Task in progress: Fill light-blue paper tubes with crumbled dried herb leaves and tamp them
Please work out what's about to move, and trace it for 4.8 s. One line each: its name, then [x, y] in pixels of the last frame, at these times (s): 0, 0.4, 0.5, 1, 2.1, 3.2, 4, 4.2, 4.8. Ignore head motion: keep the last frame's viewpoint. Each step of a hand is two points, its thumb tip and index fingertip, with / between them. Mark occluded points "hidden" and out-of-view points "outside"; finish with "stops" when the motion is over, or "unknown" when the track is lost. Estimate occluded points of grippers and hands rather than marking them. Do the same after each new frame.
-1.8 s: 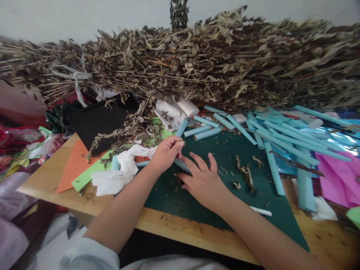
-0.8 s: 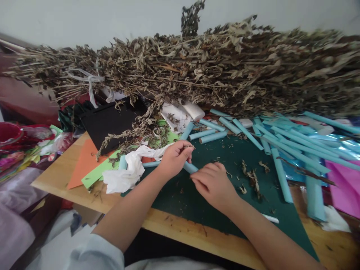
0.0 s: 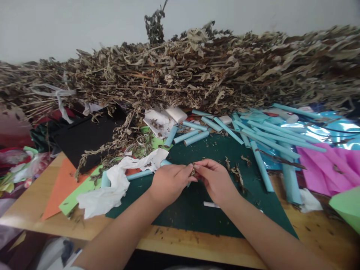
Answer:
small crumpled dried leaf: [193, 170] [190, 165] [188, 163] [185, 166] [194, 167] hidden hidden [194, 174] [194, 180]
left hand: [194, 179]/[192, 167] [188, 172]/[189, 165] [185, 169]/[187, 163] [185, 170]/[186, 160] [194, 167]/[197, 169] [192, 176]/[198, 170] [194, 176]/[197, 166] [193, 176]/[195, 169] [193, 181]/[196, 171]
right hand: [193, 166]/[196, 166] [193, 166]/[192, 163] [193, 168]/[190, 162] [194, 173]/[187, 166] [198, 164]/[194, 165] [193, 176]/[188, 177] [195, 167]/[187, 173] [195, 169]/[185, 177] [192, 174]/[191, 186]

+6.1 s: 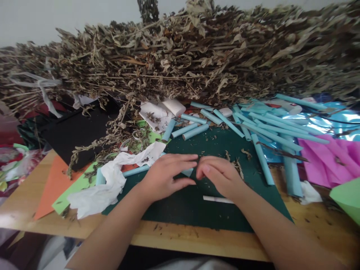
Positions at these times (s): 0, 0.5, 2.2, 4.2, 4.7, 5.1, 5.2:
wide light-blue paper tube: [184, 171] [191, 172] [188, 183] [194, 184] stops
thin white tamping stick: [223, 200] [223, 200] [216, 189] [207, 177] [197, 171] [222, 174] [230, 176]
small crumpled dried leaf: [205, 168] [226, 157] [191, 182] hidden hidden hidden hidden
left hand: [193, 184]/[196, 165] [199, 182]/[197, 166] [203, 188]/[199, 186] [204, 193]/[207, 188] [205, 192]/[206, 187] [203, 192]/[204, 188] [203, 191]/[203, 188]
right hand: [202, 165]/[200, 180] [226, 159]/[213, 161] [218, 187]/[215, 189] [228, 147]/[237, 188] [213, 146]/[227, 185] [232, 154]/[237, 193] [238, 154]/[240, 193]

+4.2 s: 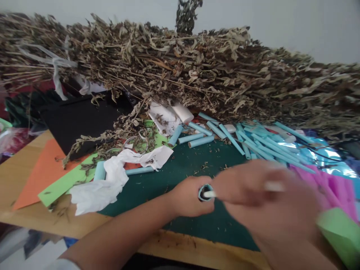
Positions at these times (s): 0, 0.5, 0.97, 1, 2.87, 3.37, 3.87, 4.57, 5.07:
wide light-blue paper tube: [205, 194] [201, 192] [201, 194] [201, 194] [198, 196] [201, 194] [205, 192] [201, 193] [199, 192]
thin white tamping stick: [242, 191] [231, 183] [254, 190] [262, 193] [247, 194] [258, 193] [234, 184] [251, 156] [265, 180]
right hand: [292, 170]/[277, 206] [271, 165]/[267, 201] [284, 175]/[274, 210] [291, 176]/[277, 211] [274, 181]/[264, 218] [270, 178]/[263, 215] [236, 204]/[241, 206] [219, 184]/[212, 190] [307, 164]/[279, 201]

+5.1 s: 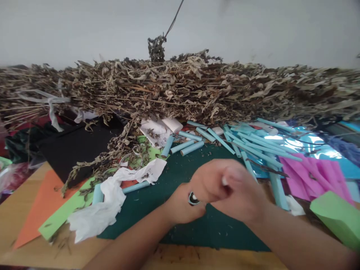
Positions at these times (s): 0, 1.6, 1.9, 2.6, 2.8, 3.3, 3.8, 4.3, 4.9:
wide light-blue paper tube: [193, 199] [196, 199] [196, 198] [195, 198] [195, 197] [196, 198] [197, 198] [195, 195] [185, 204]
thin white tamping stick: [224, 181] hidden [239, 167] [229, 172] [227, 173] [228, 173] [228, 171] [229, 169] [209, 168]
dried herb leaf sprig: hidden [227, 179] [227, 179] [227, 179] [227, 177] [226, 178] [227, 178] [221, 174] [196, 175]
left hand: [202, 206]/[202, 205] [204, 206]/[202, 204] [203, 205]/[202, 204] [205, 204]/[202, 202] [205, 204]/[202, 202] [205, 204]/[202, 202] [205, 206]/[202, 204] [207, 209]/[202, 200] [188, 178]/[191, 167]

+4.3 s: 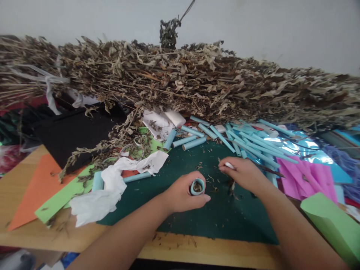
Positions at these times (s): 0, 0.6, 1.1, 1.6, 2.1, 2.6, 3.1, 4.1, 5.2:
wide light-blue paper tube: [197, 187] [188, 195] [188, 195] [188, 195] [176, 233] [189, 186] [203, 175] [207, 176] [212, 176]
thin white tamping stick: [230, 166] [213, 162] [212, 159] [206, 170] [218, 192] [201, 192] [207, 184] [211, 183] [210, 180]
dried herb leaf sprig: [224, 170] [205, 168] [194, 165] [186, 165] [186, 166] [187, 167] [187, 168] [192, 167] [223, 168]
left hand: [209, 201]/[204, 192] [193, 171]/[195, 160] [191, 166]/[192, 161] [186, 163]/[189, 167] [182, 162]/[184, 165] [179, 159]/[182, 157] [179, 162]/[177, 173] [182, 166]/[182, 167] [204, 172]/[202, 175]
right hand: [221, 169]/[219, 170] [201, 166]/[198, 162] [201, 161]/[201, 163] [199, 180]/[199, 175] [190, 226]/[186, 218] [197, 192]/[191, 179] [205, 184]/[197, 160] [203, 182]/[203, 168] [201, 184]/[200, 168]

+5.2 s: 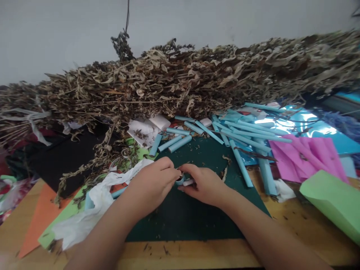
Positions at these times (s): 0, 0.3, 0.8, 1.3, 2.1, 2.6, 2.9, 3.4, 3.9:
wide light-blue paper tube: [182, 180] [181, 178] [183, 182] [182, 181] [181, 178] [183, 180] [183, 181] [175, 178] [170, 198]
thin white tamping stick: [189, 182] [188, 183] [189, 183] [189, 183] [188, 182] [189, 181] [190, 182] [190, 180] [214, 191]
dried herb leaf sprig: [180, 173] [178, 176] hidden hidden [179, 174] [177, 175] [176, 175] [175, 176] [170, 198]
left hand: [174, 178]/[177, 180] [163, 182]/[179, 180] [170, 179]/[170, 185] [181, 170]/[176, 174] [172, 172]/[175, 176] [174, 179]/[183, 180] [175, 184]/[184, 180] [185, 180]/[184, 163] [182, 203]/[176, 200]
right hand: [181, 187]/[178, 172] [181, 188]/[178, 172] [182, 186]/[178, 173] [182, 187]/[178, 172] [182, 187]/[176, 169] [183, 185]/[177, 170] [183, 186]/[177, 171] [186, 187]/[178, 169] [190, 198]/[195, 206]

